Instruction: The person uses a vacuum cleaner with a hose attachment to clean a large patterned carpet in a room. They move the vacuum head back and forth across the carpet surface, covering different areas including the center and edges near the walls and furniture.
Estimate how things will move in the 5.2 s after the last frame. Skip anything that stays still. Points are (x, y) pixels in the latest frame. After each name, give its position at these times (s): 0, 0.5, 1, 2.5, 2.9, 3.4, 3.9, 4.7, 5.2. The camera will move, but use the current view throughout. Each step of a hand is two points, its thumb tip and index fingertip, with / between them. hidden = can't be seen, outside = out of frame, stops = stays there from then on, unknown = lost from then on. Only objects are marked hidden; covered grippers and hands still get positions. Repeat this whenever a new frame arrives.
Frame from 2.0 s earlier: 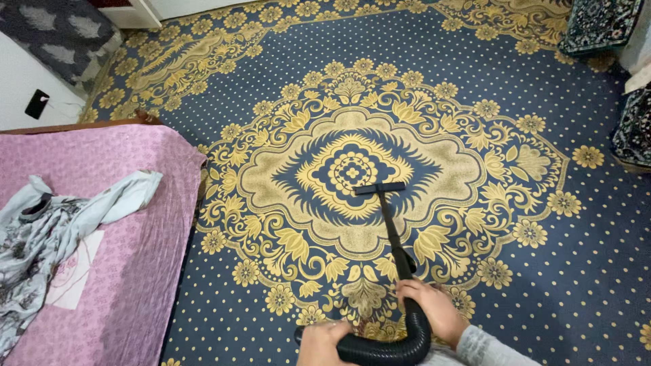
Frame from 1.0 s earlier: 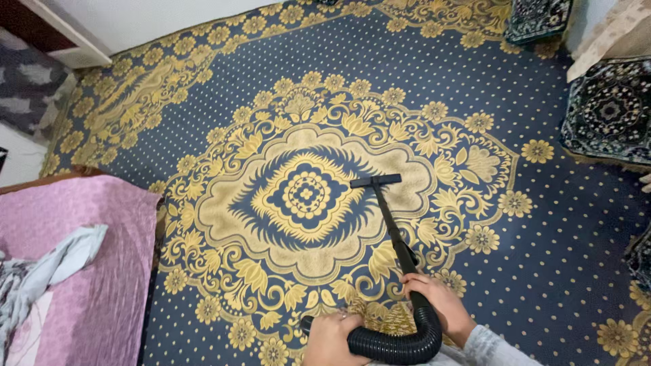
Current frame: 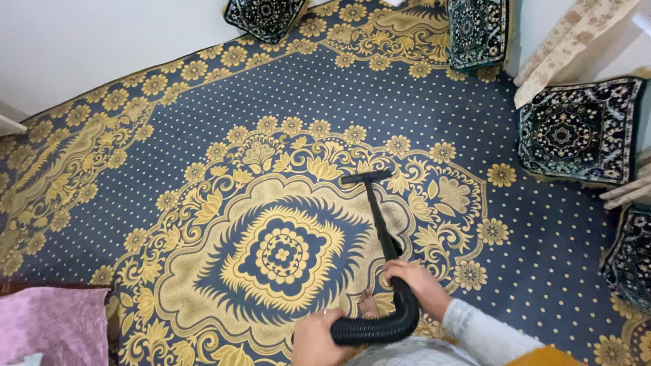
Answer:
black vacuum wand with hose and floor head: (387, 242) (395, 222) (424, 184) (472, 147) (437, 157) (381, 157) (322, 180) (355, 250) (372, 282)
left hand: (354, 347)/(345, 324) (365, 307)/(350, 290) (391, 264)/(380, 248) (457, 226)/(444, 216) (427, 252)/(412, 236) (380, 245)/(363, 218) (318, 270)/(310, 258) outside/(371, 351) outside
right hand: (393, 283)/(389, 281) (405, 262)/(396, 262) (428, 222)/(422, 222) (476, 191)/(469, 184) (442, 201)/(435, 196) (394, 194)/(390, 194) (337, 216)/(335, 213) (389, 285)/(382, 285) (401, 319)/(395, 319)

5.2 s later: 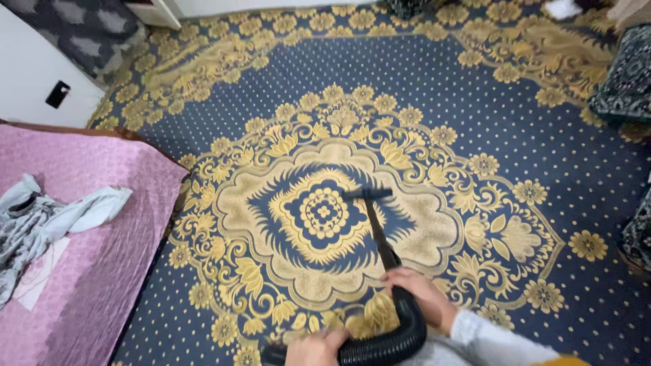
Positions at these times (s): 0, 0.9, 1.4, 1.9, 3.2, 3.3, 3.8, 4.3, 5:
black vacuum wand with hose and floor head: (387, 251) (352, 315) (407, 353) outside (552, 314) (558, 311) (609, 284) (612, 240) (521, 281)
left hand: (356, 356)/(348, 331) outside outside outside outside/(456, 356) outside/(469, 352) outside/(546, 347) (603, 363)/(575, 334) outside
right hand: (395, 295)/(390, 291) (352, 360)/(349, 348) outside outside (525, 364)/(523, 351) (531, 359)/(530, 347) (577, 326)/(569, 315) (587, 287)/(577, 280) (524, 329)/(519, 326)

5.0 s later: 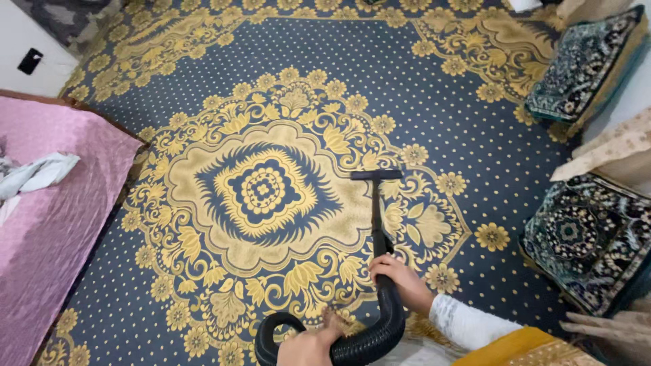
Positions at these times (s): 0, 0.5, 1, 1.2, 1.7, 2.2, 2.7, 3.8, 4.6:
black vacuum wand with hose and floor head: (378, 239) (330, 239) (299, 229) (299, 219) (284, 159) (248, 150) (208, 159) (199, 240) (135, 266)
left hand: (349, 345)/(343, 324) (297, 362)/(289, 337) (265, 350)/(258, 332) (283, 328)/(271, 310) (276, 249)/(263, 238) (234, 232)/(223, 222) (164, 228)/(159, 220) (159, 334)/(161, 319) outside/(95, 351)
right hand: (381, 282)/(377, 278) (335, 279)/(330, 277) (310, 270)/(303, 267) (312, 248)/(310, 252) (293, 194)/(288, 185) (258, 176)/(253, 177) (228, 185)/(223, 184) (204, 279)/(197, 278) (139, 299)/(136, 300)

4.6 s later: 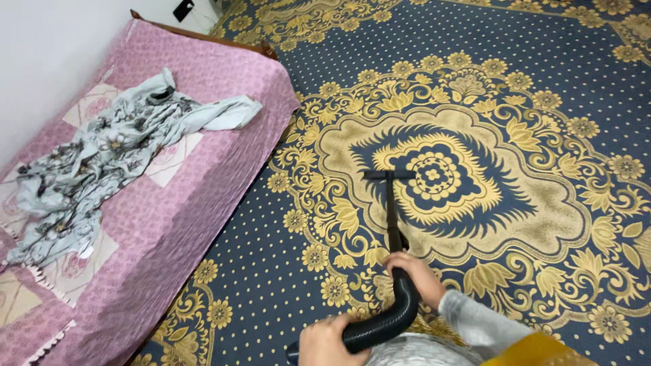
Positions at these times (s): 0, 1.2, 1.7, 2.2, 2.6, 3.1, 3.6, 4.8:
black vacuum wand with hose and floor head: (395, 237) (332, 163) (297, 164) (265, 185) (268, 205) (297, 228) (333, 253) (346, 313)
left hand: (365, 353)/(355, 321) (327, 261)/(314, 244) (300, 260)/(287, 245) (243, 264)/(235, 252) (231, 277)/(227, 265) (241, 313)/(244, 291) (275, 348)/(275, 323) outside/(253, 350)
right hand: (396, 274)/(392, 274) (339, 198)/(339, 202) (305, 197)/(300, 194) (277, 227)/(275, 218) (282, 233)/(275, 229) (298, 269)/(295, 259) (333, 290)/(329, 286) (334, 350)/(331, 341)

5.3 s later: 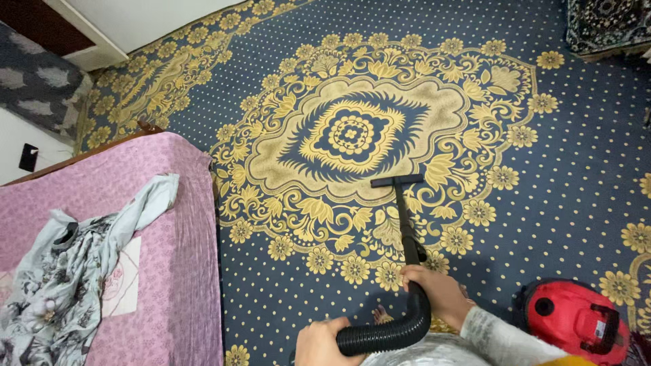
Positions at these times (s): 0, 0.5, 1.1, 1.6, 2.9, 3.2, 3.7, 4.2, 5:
black vacuum wand with hose and floor head: (409, 245) (467, 224) (516, 189) (514, 153) (599, 114) (618, 109) (639, 77) (645, 45) (585, 19)
left hand: (362, 353)/(352, 330) (422, 320)/(410, 298) (482, 281)/(466, 259) (486, 223)/(475, 212) (562, 193)/(547, 179) (556, 175)/(549, 164) (595, 142)/(584, 130) (625, 103)/(613, 102) (574, 83)/(563, 82)
right hand: (412, 292)/(407, 285) (467, 268)/(458, 264) (518, 237)/(507, 228) (516, 194)/(510, 195) (595, 159)/(588, 156) (622, 148)/(609, 142) (634, 116)/(627, 120) outside/(647, 79) (591, 49)/(585, 50)

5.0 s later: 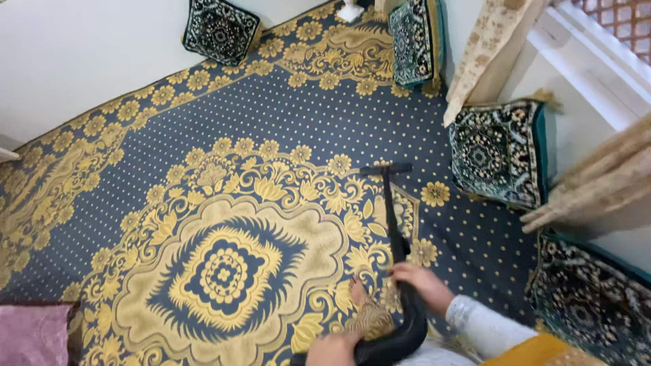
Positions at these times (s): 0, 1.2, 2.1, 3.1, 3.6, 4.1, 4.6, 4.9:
black vacuum wand with hose and floor head: (397, 244) (345, 160) (358, 89) (314, 53) (314, 38) (306, 8) outside (296, 6)
left hand: (360, 354)/(358, 339) (319, 254)/(313, 244) (344, 151)/(334, 145) (296, 94)/(291, 89) (297, 75)/(291, 76) (299, 32)/(289, 36) (301, 26)/(294, 29) (295, 31)/(287, 30)
right hand: (399, 286)/(393, 286) (351, 203)/(348, 198) (380, 127)/(357, 119) (330, 87)/(319, 82) (329, 72)/(319, 70) (327, 44)/(314, 46) (318, 29)/(308, 25) (307, 31)/(301, 32)

